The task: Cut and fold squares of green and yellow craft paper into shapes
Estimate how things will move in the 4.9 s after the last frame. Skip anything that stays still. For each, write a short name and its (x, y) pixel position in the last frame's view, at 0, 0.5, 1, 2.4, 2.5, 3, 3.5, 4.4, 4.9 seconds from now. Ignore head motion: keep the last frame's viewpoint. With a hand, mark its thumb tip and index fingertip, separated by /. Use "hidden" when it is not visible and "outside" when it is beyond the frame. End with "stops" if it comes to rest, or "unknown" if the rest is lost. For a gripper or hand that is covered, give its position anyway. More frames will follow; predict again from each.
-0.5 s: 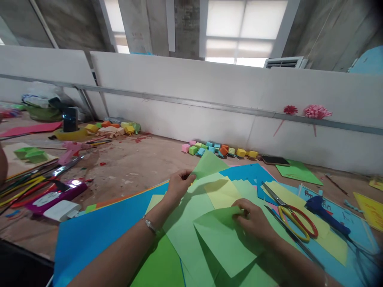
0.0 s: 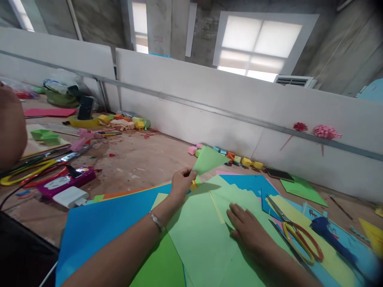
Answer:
light green paper square with folds: (209, 160) (222, 171) (234, 190) (229, 186) (227, 183) (221, 186) (225, 184) (227, 200) (223, 215)
plain light green paper square: (232, 204) (240, 214) (240, 214) (240, 214) (240, 214) (240, 214) (240, 214) (240, 214) hidden
left hand: (199, 172)/(198, 171) (208, 180)/(207, 182) (225, 206)/(221, 202) (214, 182)/(207, 179) (219, 187)/(211, 187) (210, 173)/(202, 190) (220, 186)/(214, 189) (224, 191)/(220, 198) (223, 195)/(228, 193)
right hand: (236, 224)/(228, 210) (234, 201)/(233, 191) (252, 192)/(249, 203) (243, 203)/(246, 205) (239, 203)/(243, 207) (233, 207)/(240, 212) (235, 203)/(238, 211) (239, 209)/(238, 211) (237, 214)/(238, 224)

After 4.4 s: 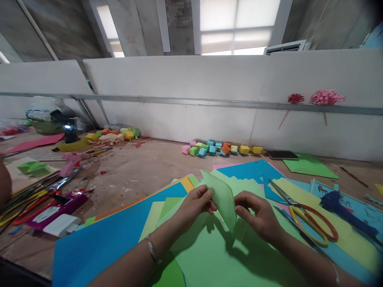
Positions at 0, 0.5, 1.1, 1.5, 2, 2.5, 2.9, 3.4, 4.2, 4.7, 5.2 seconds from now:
light green paper square with folds: (221, 199) (216, 216) (218, 207) (217, 207) (216, 207) (220, 204) (220, 204) (220, 205) (223, 213) (229, 218) (233, 210)
left hand: (216, 189)/(216, 197) (212, 195)/(222, 190) (210, 206)/(214, 193) (217, 221)/(223, 212) (217, 199)/(209, 209) (210, 200)/(203, 205) (210, 200)/(202, 206) (209, 202)/(206, 207) (217, 203)/(208, 211) (222, 218)/(210, 221) (217, 211)/(218, 217)
right hand: (234, 207)/(235, 208) (231, 214)/(234, 223) (237, 211)/(224, 212) (237, 205)/(237, 210) (232, 203)/(235, 209) (233, 199)/(230, 189) (234, 198)/(227, 192) (235, 199)/(228, 193) (232, 203)/(229, 198) (237, 195)/(238, 202) (242, 189)/(242, 192)

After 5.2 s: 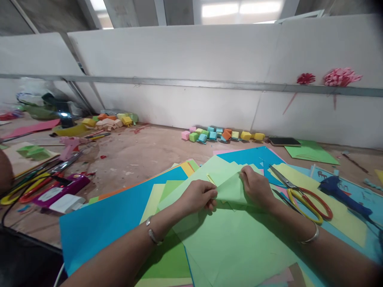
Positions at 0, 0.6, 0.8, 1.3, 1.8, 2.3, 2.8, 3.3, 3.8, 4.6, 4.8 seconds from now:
left hand: (217, 192)/(217, 198) (211, 202)/(211, 202) (210, 201)/(211, 203) (217, 193)/(222, 196) (231, 204)/(235, 202) (226, 217)/(229, 208) (195, 213)/(199, 207) (232, 208)/(234, 210) (235, 211)/(241, 210) (256, 218)/(259, 213) (260, 219)/(265, 213)
right hand: (241, 172)/(241, 176) (234, 178)/(237, 183) (234, 179)/(237, 183) (235, 179)/(235, 183) (234, 180)/(235, 182) (234, 180)/(234, 183) (233, 180)/(233, 183) (234, 180)/(233, 183) (234, 179)/(236, 182) stops

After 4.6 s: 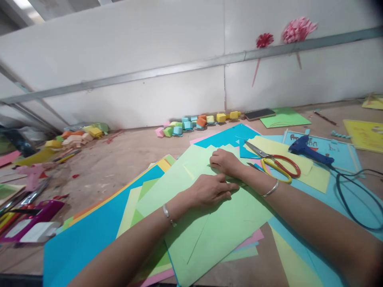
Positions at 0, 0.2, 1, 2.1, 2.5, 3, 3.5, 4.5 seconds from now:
light green paper square with folds: (211, 174) (211, 173) (208, 176) (217, 177) (213, 178) (205, 175) (205, 164) (208, 158)
left hand: (231, 194)/(237, 188) (235, 193)/(242, 187) (236, 191)/(238, 171) (216, 182)/(220, 172) (194, 166)/(199, 164) (194, 167)/(197, 164) (185, 162)/(181, 168) (181, 163)/(179, 150)
right hand: (212, 162)/(215, 167) (213, 162)/(215, 167) (291, 192)/(289, 197) (234, 191)/(232, 193) (239, 176)/(234, 179) (215, 161)/(216, 165) (213, 153)/(215, 154) (217, 156)/(218, 154)

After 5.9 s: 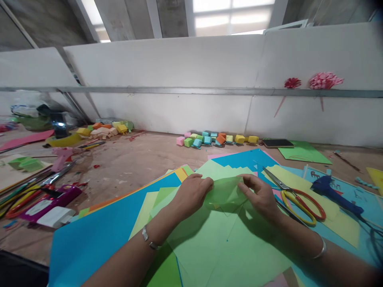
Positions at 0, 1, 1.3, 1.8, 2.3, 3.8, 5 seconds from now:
light green paper square with folds: (226, 194) (221, 202) (221, 207) (220, 208) (220, 207) (220, 203) (225, 203)
left hand: (208, 185)/(209, 190) (210, 190)/(211, 193) (209, 195)/(207, 203) (208, 198)/(208, 201) (201, 197)/(202, 202) (206, 200)/(204, 200) (219, 206)/(216, 200)
right hand: (239, 183)/(237, 179) (239, 183)/(239, 188) (238, 191)/(237, 195) (238, 192)/(238, 196) stops

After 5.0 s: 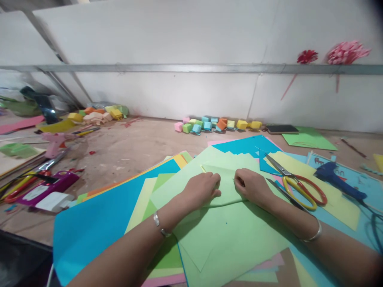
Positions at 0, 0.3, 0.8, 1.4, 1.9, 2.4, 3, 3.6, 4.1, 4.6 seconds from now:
light green paper square with folds: (225, 188) (225, 188) (225, 189) (225, 187) (225, 188) (226, 189) (225, 190) (221, 189) (221, 192) (229, 169)
left hand: (218, 192)/(216, 186) (215, 192)/(218, 190) (218, 205)/(217, 189) (213, 206)/(223, 187) (212, 206)/(222, 187) (213, 206)/(222, 187) (230, 203)/(216, 185) (191, 211)/(191, 185) (208, 195)/(206, 181) (211, 177)/(212, 178)
right hand: (238, 179)/(240, 184) (239, 179)/(240, 185) (238, 179)/(237, 181) (228, 197)/(226, 200) (260, 218)/(259, 227) (249, 218)/(241, 210) (236, 208)/(232, 205) (237, 205)/(233, 205) (242, 206)/(229, 201) (225, 189)/(223, 180)

